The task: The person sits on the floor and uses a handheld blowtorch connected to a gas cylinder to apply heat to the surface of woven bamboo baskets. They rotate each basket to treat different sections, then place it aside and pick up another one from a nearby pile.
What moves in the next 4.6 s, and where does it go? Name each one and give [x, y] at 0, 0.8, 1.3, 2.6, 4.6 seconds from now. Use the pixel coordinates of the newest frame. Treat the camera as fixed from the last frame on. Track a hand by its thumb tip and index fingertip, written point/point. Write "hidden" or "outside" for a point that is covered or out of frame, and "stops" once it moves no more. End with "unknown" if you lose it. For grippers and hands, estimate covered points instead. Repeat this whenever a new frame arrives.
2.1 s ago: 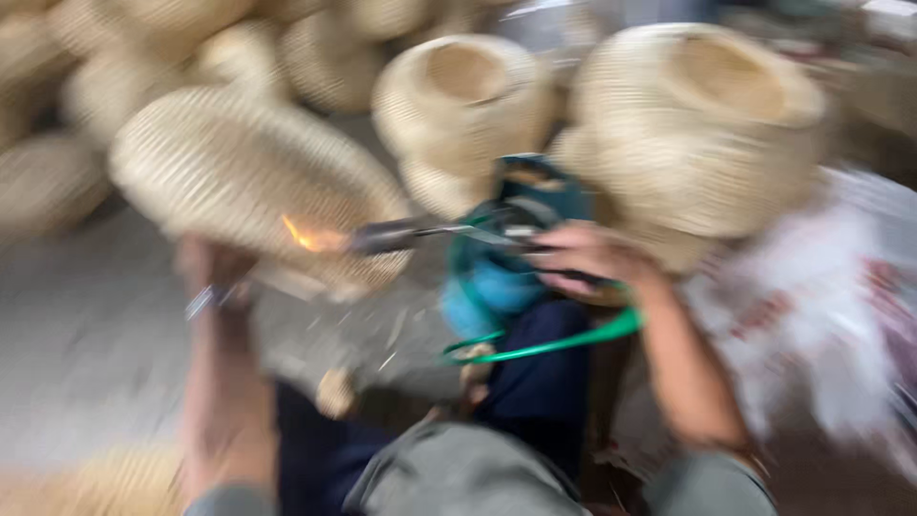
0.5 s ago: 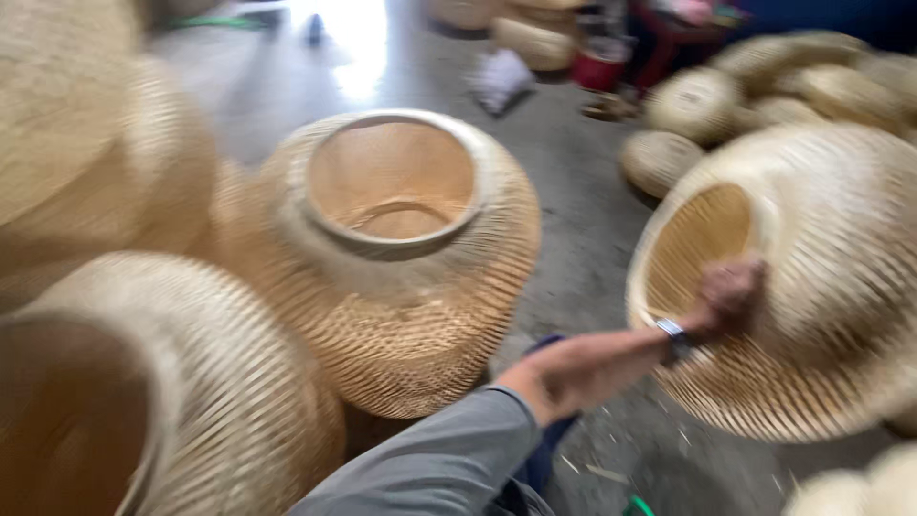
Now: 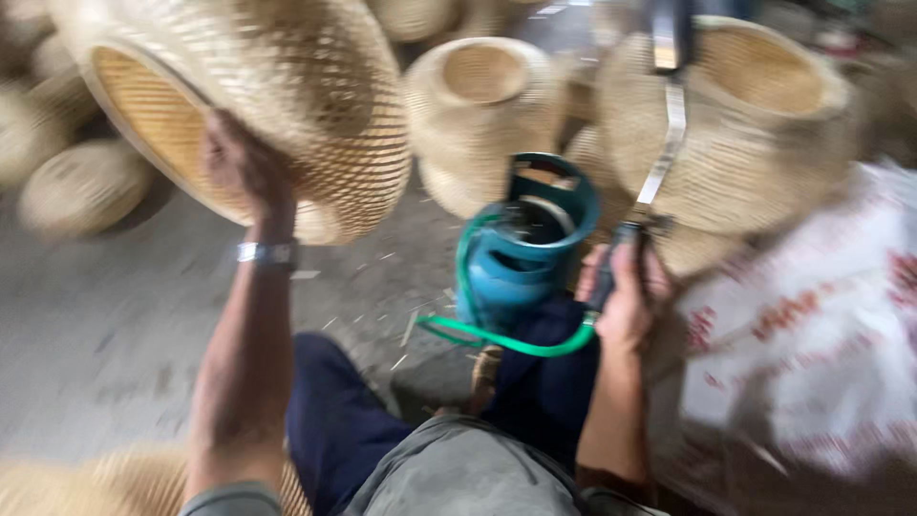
gas blowtorch with green hose: [652, 186] [841, 235] [833, 252] [871, 263] [414, 99]
large woven bamboo basket: [251, 100] outside [758, 33] [772, 35] hidden
left hand: [210, 109]/[243, 133] outside outside [793, 14]/outside [421, 148]/[442, 153]
right hand: [628, 250]/[619, 244] [769, 281]/[760, 262] [760, 297]/[743, 287] [783, 307]/[783, 286] unknown

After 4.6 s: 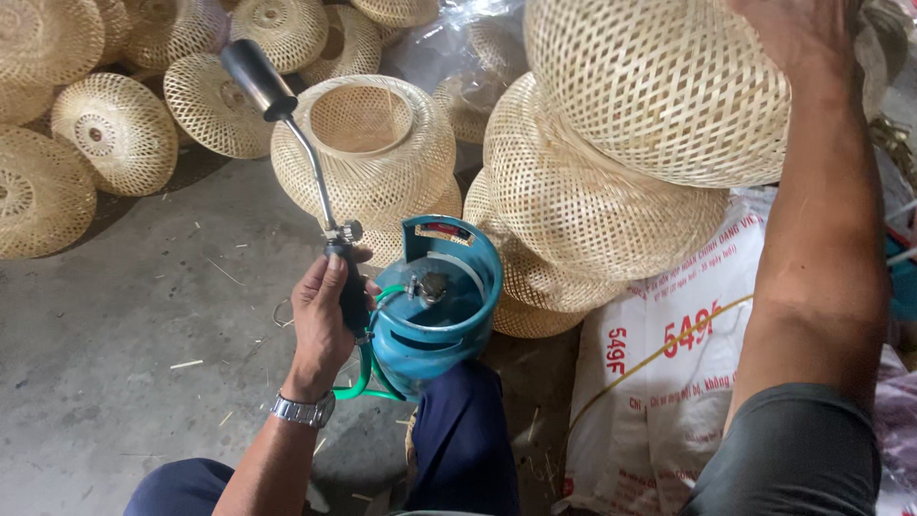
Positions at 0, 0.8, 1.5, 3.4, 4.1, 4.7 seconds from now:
large woven bamboo basket: hidden [693, 84] [680, 94] [767, 173] [792, 215] [809, 219]

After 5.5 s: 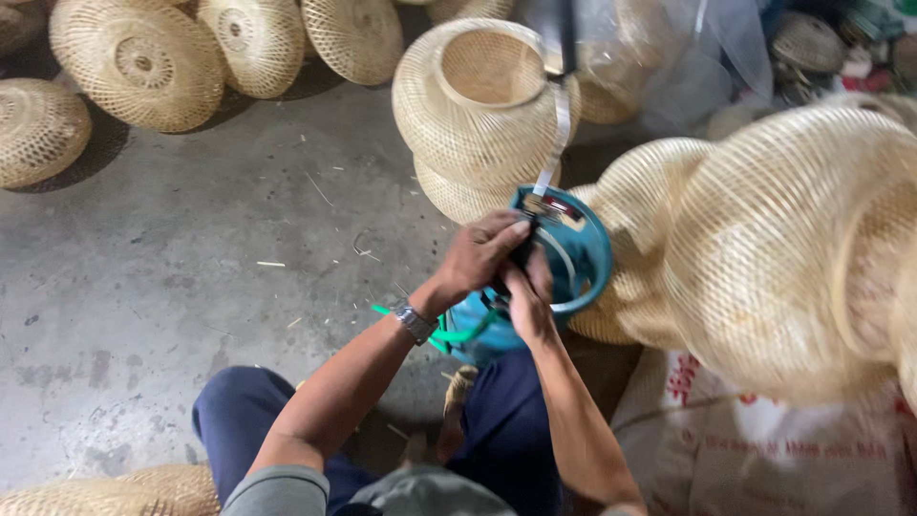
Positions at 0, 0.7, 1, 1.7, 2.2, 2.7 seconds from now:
gas blowtorch with green hose: [545, 179] [610, 178] [603, 172] [568, 159] [417, 265] [436, 274]
round woven bamboo basket: [487, 100] [493, 84] [485, 93] [315, 257] [308, 275] [285, 298]
left hand: [517, 226]/[520, 235] [497, 160]/[506, 96] [478, 170]/[490, 103] [389, 302]/[353, 270] [377, 312]/[355, 290] [286, 270]/[261, 257]
right hand: [504, 258]/[507, 233] [559, 235]/[563, 219] [554, 235]/[548, 235] [539, 223]/[535, 226] [430, 295]/[435, 296] [444, 303]/[450, 304]

